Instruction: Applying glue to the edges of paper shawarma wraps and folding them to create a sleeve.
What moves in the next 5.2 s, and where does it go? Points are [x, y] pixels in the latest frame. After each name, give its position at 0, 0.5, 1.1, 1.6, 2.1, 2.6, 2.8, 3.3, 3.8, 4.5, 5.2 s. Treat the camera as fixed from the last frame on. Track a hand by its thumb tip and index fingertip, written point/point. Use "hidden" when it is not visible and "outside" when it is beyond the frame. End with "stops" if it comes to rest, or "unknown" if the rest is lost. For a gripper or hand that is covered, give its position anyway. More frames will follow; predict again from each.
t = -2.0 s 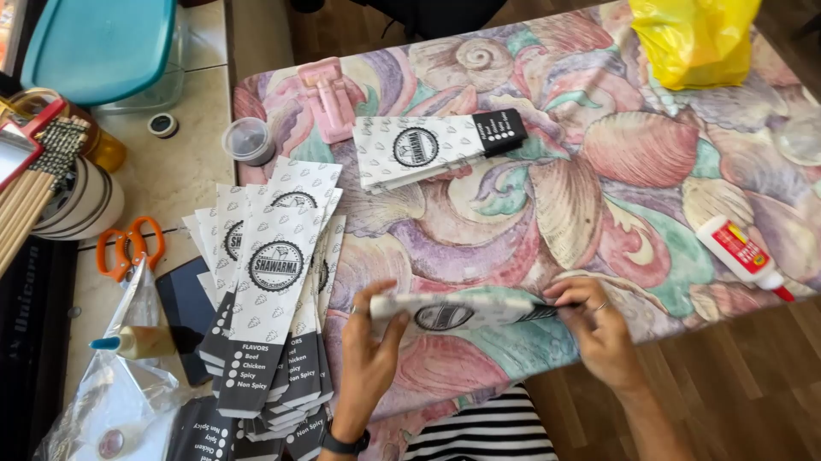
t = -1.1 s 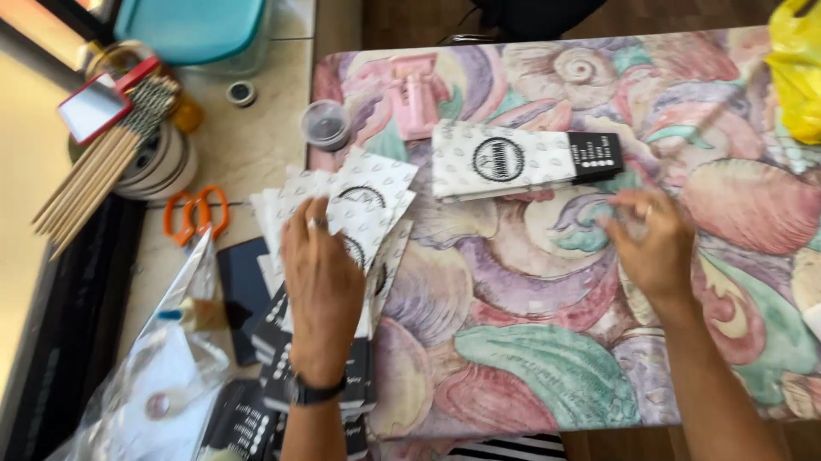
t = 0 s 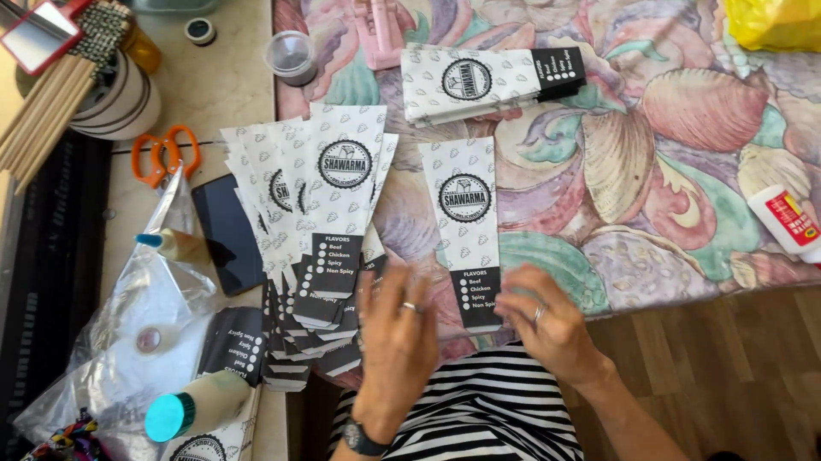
shawarma paper wrap: [468, 230] [468, 229] [466, 228] [551, 217] [639, 199] [639, 199] [639, 199] [639, 199] [654, 196] [712, 192] [703, 193]
shawarma paper wrap: [340, 195] [340, 195] [340, 195] [341, 197] [472, 218] [484, 225] [484, 225] [486, 223] [499, 217] [655, 195] [663, 195]
left hand: [430, 300]/[429, 276] [482, 336]/[479, 325] [466, 320]/[476, 311] [339, 287]/[337, 247] [474, 305]/[487, 271] [501, 331]/[495, 320] [500, 328]/[494, 321] [497, 315]/[497, 310] [508, 310]/[528, 283] [666, 286]/[687, 252] [384, 303]/[415, 230]
right hand: [494, 313]/[497, 299] [501, 332]/[498, 323] [503, 315]/[499, 312] [557, 310]/[556, 289] [533, 317]/[530, 296] [518, 328]/[514, 317] [517, 326]/[514, 319] [505, 314]/[517, 308] [631, 281]/[637, 263] [735, 277]/[726, 259] [683, 281]/[679, 275]

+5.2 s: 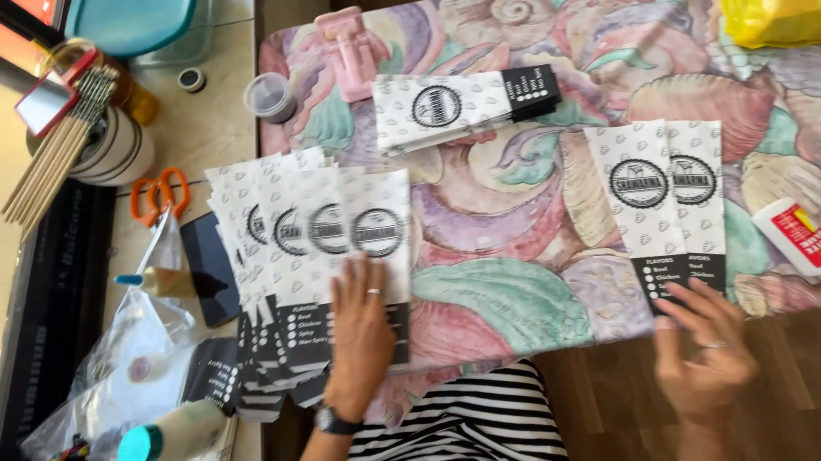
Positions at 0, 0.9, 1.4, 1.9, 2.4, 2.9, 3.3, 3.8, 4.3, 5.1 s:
shawarma paper wrap: [378, 260] [474, 246] [476, 247] [481, 243] [584, 229] [590, 227] [597, 227] stops
shawarma paper wrap: [330, 256] [392, 263] [392, 263] [392, 263] [392, 263] [392, 263] [392, 263] [392, 263] [444, 248] [451, 251]
left hand: [355, 331]/[383, 258] [493, 354]/[487, 344] [492, 343]/[488, 342] [482, 341]/[498, 315] [586, 331]/[601, 303] [588, 329]/[604, 302] [596, 329]/[617, 295] [567, 330]/[579, 301] [477, 316]/[477, 283] [468, 350]/[465, 349]
right hand: [666, 309]/[661, 302] [505, 355]/[501, 337] [505, 345]/[507, 342] [577, 326]/[562, 312] [671, 308]/[675, 290] [695, 303]/[698, 289] [679, 310]/[669, 298] [705, 314]/[699, 302] [496, 370]/[490, 355] [481, 350]/[482, 347]

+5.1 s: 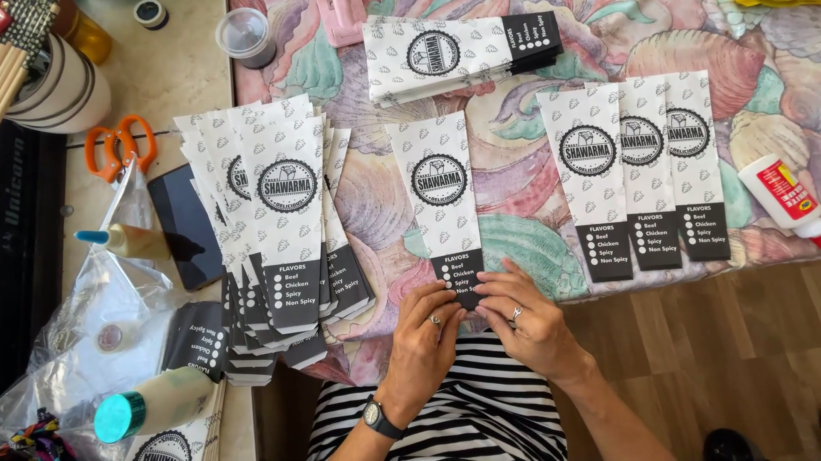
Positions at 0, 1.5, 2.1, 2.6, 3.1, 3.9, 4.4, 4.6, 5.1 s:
shawarma paper wrap: [445, 210] [540, 191] stops
shawarma paper wrap: [290, 218] [290, 218] [415, 224] [422, 215] [423, 213] [426, 209] [490, 198] stops
left hand: [464, 310]/[460, 309] [406, 280]/[441, 235] [428, 289]/[437, 257] [445, 325]/[438, 302] [440, 315]/[438, 312] [433, 306]/[445, 284] [492, 290]/[505, 277] [499, 293]/[510, 272] [307, 294]/[313, 236]
right hand: [476, 310]/[478, 306] [606, 282]/[614, 267] [442, 328]/[436, 301] [453, 326]/[450, 303] [455, 313]/[454, 308] [521, 290]/[512, 273] [556, 284]/[556, 267] [557, 284]/[556, 268] [536, 288]/[537, 273]

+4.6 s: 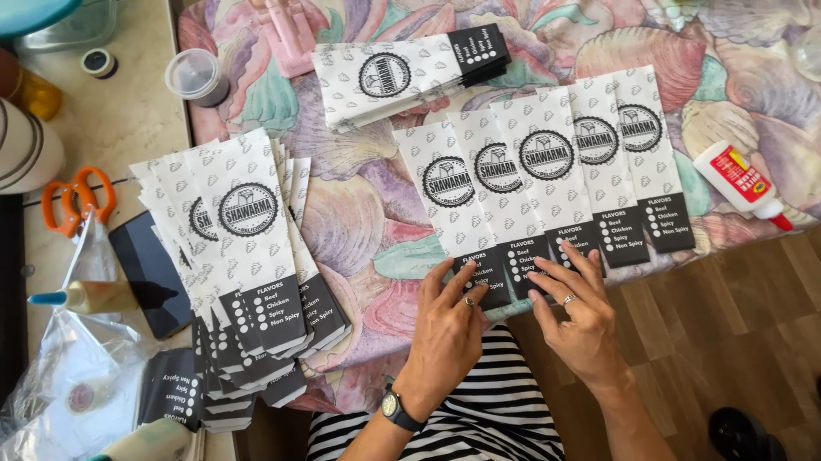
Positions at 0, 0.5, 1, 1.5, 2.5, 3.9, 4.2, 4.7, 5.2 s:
shawarma paper wrap: hidden hidden [278, 270] [350, 250] [358, 245] [406, 232] stops
loose pile of shawarma wraps: [244, 259] [245, 269] [216, 274] stops
left hand: [477, 305]/[485, 283] [287, 326]/[286, 268] [248, 332]/[252, 292] [370, 353]/[364, 334] [371, 340]/[380, 327] [380, 343]/[392, 293] [397, 325]/[398, 301] [393, 349]/[387, 334] [380, 333]/[382, 323]
right hand: [533, 290]/[529, 274] [512, 296]/[512, 281] [326, 359]/[306, 326] [390, 351]/[380, 325] [409, 326]/[394, 328] [437, 321]/[429, 305] [438, 321]/[429, 305] [402, 348]/[399, 331] [404, 330]/[403, 326]

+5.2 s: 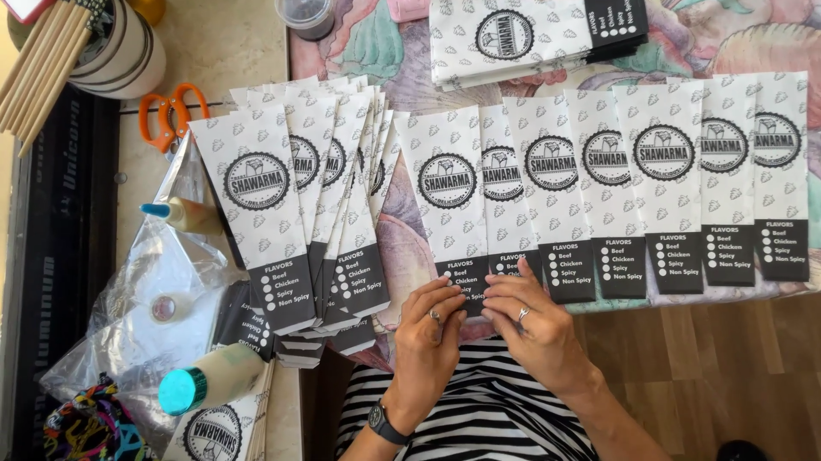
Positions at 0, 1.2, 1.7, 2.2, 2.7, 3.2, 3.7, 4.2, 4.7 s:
shawarma paper wrap: hidden [342, 217] [342, 217] [407, 222] [398, 216] [401, 218] [403, 217] [409, 215] [410, 212]
left hand: [460, 307]/[464, 298] [347, 250]/[353, 218] [287, 233]/[289, 208] [378, 280]/[428, 251] [427, 266]/[422, 231] [409, 329]/[409, 315] [408, 316]/[406, 304] [401, 317]/[417, 306] [512, 300]/[519, 298]
right hand: [484, 309]/[484, 304] [485, 318]/[473, 303] [487, 318]/[474, 306] [486, 317]/[474, 305] [483, 319]/[475, 305] [426, 328]/[424, 317] [426, 315]/[429, 315] [443, 308]/[439, 309] outside

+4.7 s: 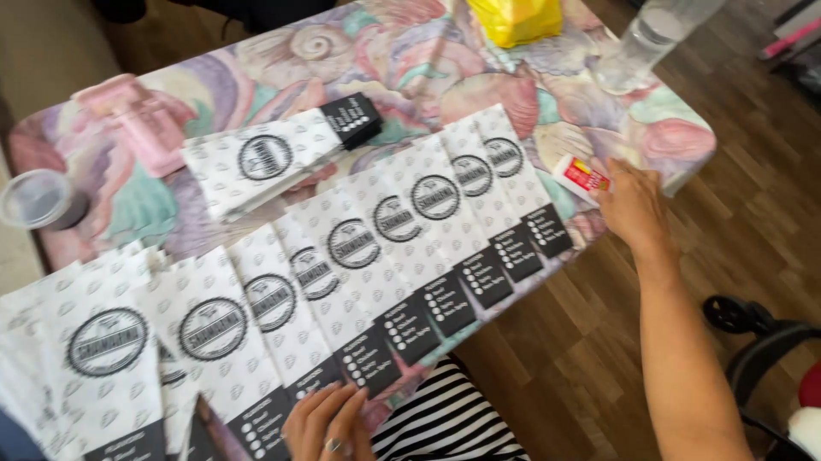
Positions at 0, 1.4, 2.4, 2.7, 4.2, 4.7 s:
white glue bottle with red cap: [585, 179] [637, 246] [624, 251] [634, 247] [607, 263] [599, 266]
left hand: [356, 398]/[364, 391] [550, 276]/[545, 252] [535, 255]/[543, 254] [529, 255]/[542, 255] [524, 299]/[517, 274] [520, 304]/[516, 274]
right hand: [592, 194]/[605, 161] [603, 264]/[616, 249] [593, 267]/[607, 254] [601, 263]/[614, 249] [575, 279]/[585, 265] [567, 285]/[577, 267]

